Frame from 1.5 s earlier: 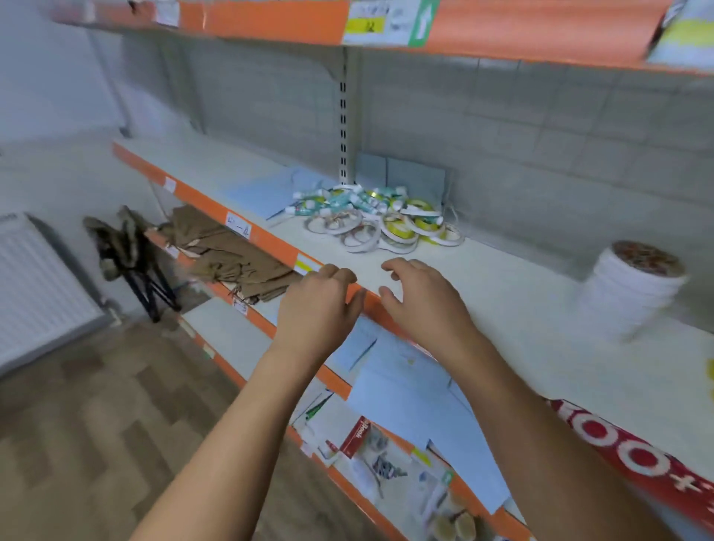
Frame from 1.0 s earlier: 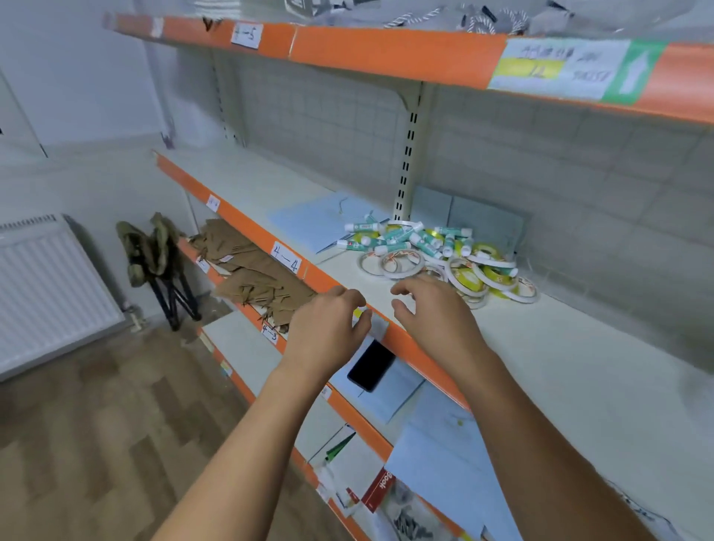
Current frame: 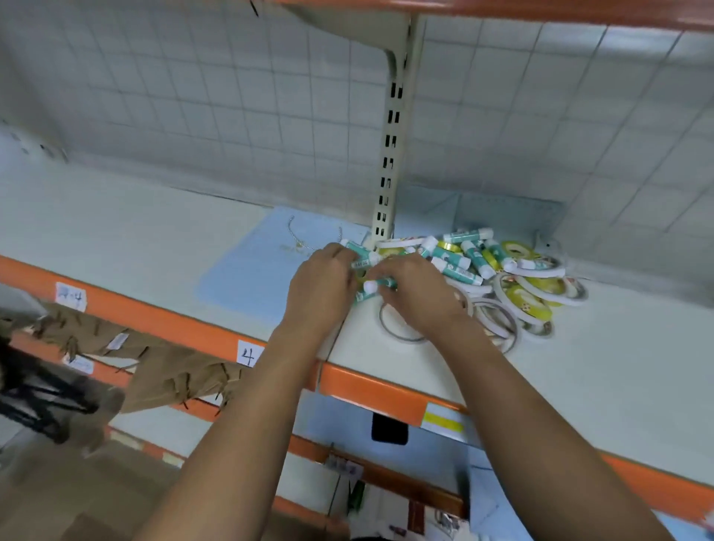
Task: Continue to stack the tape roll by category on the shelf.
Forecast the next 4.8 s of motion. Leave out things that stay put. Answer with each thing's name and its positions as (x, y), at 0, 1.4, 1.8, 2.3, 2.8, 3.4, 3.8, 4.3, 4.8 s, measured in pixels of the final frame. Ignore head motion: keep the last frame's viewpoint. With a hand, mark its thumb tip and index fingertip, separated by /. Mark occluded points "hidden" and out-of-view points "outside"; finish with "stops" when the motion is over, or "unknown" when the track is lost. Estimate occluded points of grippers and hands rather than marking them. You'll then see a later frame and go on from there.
green and white glue stick: (378, 287) outside outside outside outside outside outside outside outside
green and white glue stick: (364, 261) outside outside outside outside hidden hidden hidden hidden
left hand: (347, 272)/(353, 259) outside outside outside outside outside outside outside outside
right hand: (385, 286)/(368, 276) outside outside outside outside outside outside outside outside

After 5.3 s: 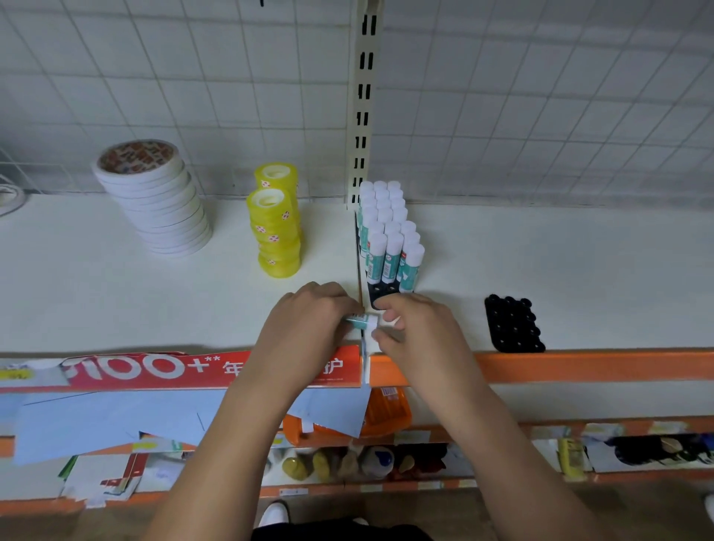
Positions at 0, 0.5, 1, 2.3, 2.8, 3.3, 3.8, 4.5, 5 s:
green and white glue stick: (359, 321) (370, 297) (391, 268) (369, 275) hidden hidden hidden hidden hidden
left hand: (352, 314)/(368, 303) (357, 292)/(353, 268) (385, 267)/(392, 253) (180, 300)/(176, 280) outside outside outside outside outside
right hand: (375, 325)/(373, 298) (389, 317)/(389, 296) (414, 303)/(401, 300) (217, 302)/(204, 283) outside outside outside outside outside

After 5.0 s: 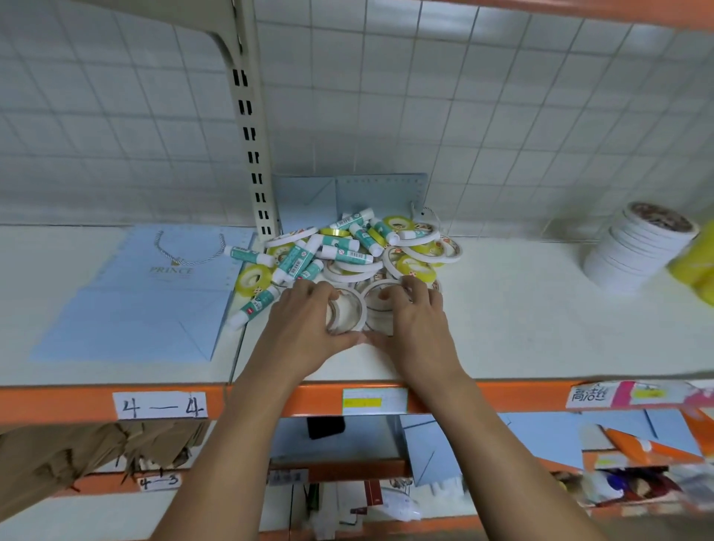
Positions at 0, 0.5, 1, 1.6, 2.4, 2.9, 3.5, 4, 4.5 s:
white tape roll: (340, 310) (439, 312) (553, 315) (597, 315) (625, 315) (632, 315) (649, 310) stops
white tape roll: (385, 307) (503, 331) (605, 323) (635, 317) (631, 322) (630, 322) (647, 316) stops
left hand: (363, 337)/(336, 297) (471, 339)/(446, 293) (597, 339)/(563, 293) (644, 343)/(610, 296) (657, 344)/(615, 300) (664, 343)/(628, 304) (639, 325)/(601, 293) (483, 329)/(460, 314) (402, 299)/(392, 291)
right hand: (359, 332)/(384, 291) (483, 349)/(506, 313) (601, 336)/(617, 305) (650, 340)/(650, 286) (674, 340)/(666, 310) (679, 342)/(662, 308) (665, 323)/(649, 283) (508, 318)/(492, 305) (431, 283)/(424, 274)

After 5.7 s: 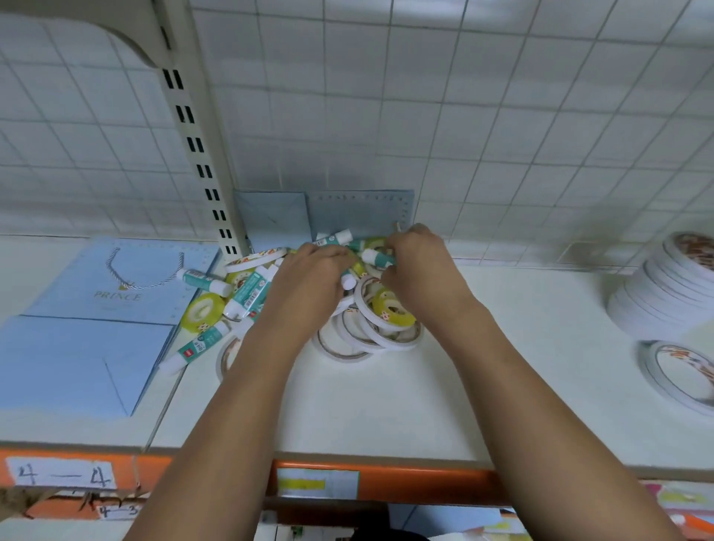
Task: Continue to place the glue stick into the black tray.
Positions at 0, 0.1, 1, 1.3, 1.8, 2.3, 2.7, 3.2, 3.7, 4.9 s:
green and white glue stick: (378, 259) (382, 268) (580, 371) outside outside outside outside outside outside outside
green and white glue stick: (344, 279) (348, 276) (524, 359) outside outside outside outside outside outside outside
left hand: (335, 277)/(356, 257) (344, 281)/(353, 264) (541, 369)/(531, 351) outside outside outside outside outside outside outside
right hand: (393, 264)/(388, 252) (400, 274)/(391, 259) (600, 395)/(583, 361) outside outside outside outside outside outside outside

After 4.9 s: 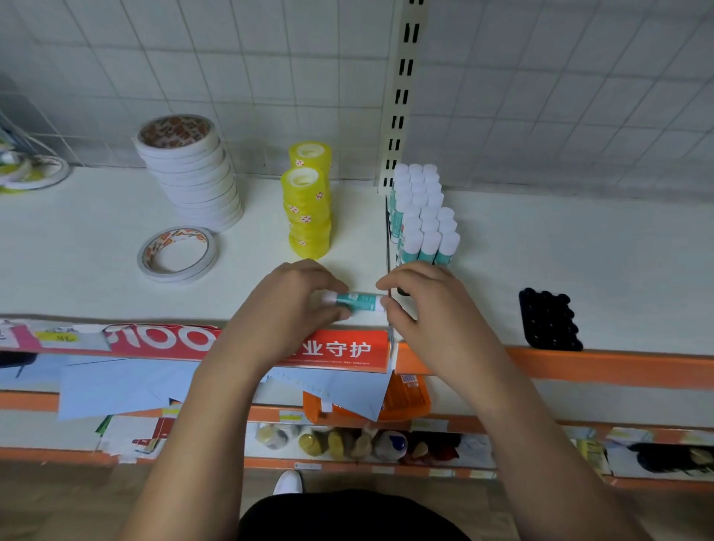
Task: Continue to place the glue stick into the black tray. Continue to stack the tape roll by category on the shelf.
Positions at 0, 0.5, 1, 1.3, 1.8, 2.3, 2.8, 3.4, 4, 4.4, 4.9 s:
green and white glue stick: (355, 300) (401, 286) (447, 264) (443, 269) (446, 269) (446, 269) hidden hidden hidden hidden hidden
left hand: (348, 306)/(349, 288) (389, 281)/(393, 257) (428, 293)/(436, 284) (432, 288)/(436, 284) (426, 300)/(430, 287) (229, 300)/(231, 288) outside outside outside outside outside
right hand: (385, 294)/(377, 280) (408, 299)/(403, 282) (442, 278)/(452, 270) (439, 284)/(448, 277) (449, 285)/(460, 270) (249, 290)/(249, 260) outside outside outside outside outside

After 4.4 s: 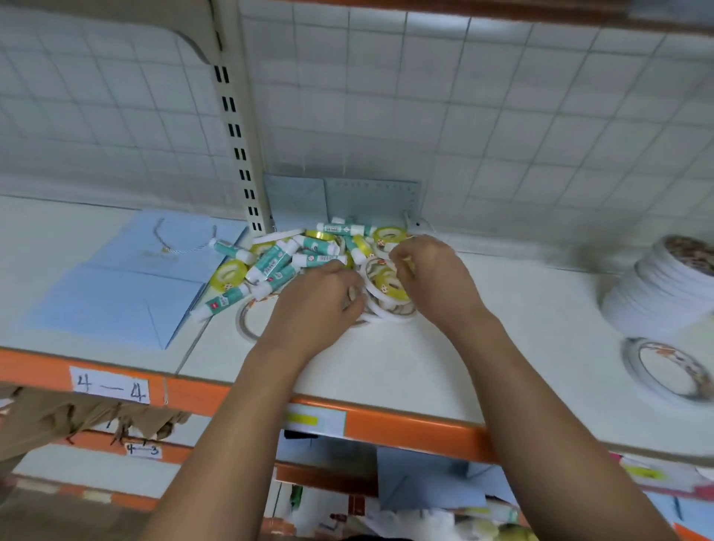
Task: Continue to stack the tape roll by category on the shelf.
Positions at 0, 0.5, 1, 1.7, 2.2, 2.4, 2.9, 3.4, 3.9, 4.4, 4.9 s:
small yellow tape roll: (392, 286) (392, 286) (399, 288) (374, 270) (385, 288) (409, 311) (532, 358) outside outside outside outside
small yellow tape roll: (389, 236) (389, 236) (389, 236) (386, 233) (411, 263) (428, 297) (581, 355) outside outside outside outside
white tape roll: (388, 279) (404, 270) (405, 263) (397, 278) (397, 278) (397, 278) (397, 278) hidden hidden hidden hidden
left hand: (361, 292)/(363, 282) (384, 282)/(383, 273) (410, 297)/(407, 284) (384, 282)/(384, 252) (394, 301)/(397, 266) (420, 325)/(428, 283) (549, 381)/(559, 343) outside outside outside outside
right hand: (404, 261)/(395, 260) (413, 268)/(406, 261) (423, 246)/(412, 246) (381, 238)/(392, 237) (405, 261)/(415, 269) (427, 278)/(433, 292) (563, 360)/(585, 348) outside outside outside outside

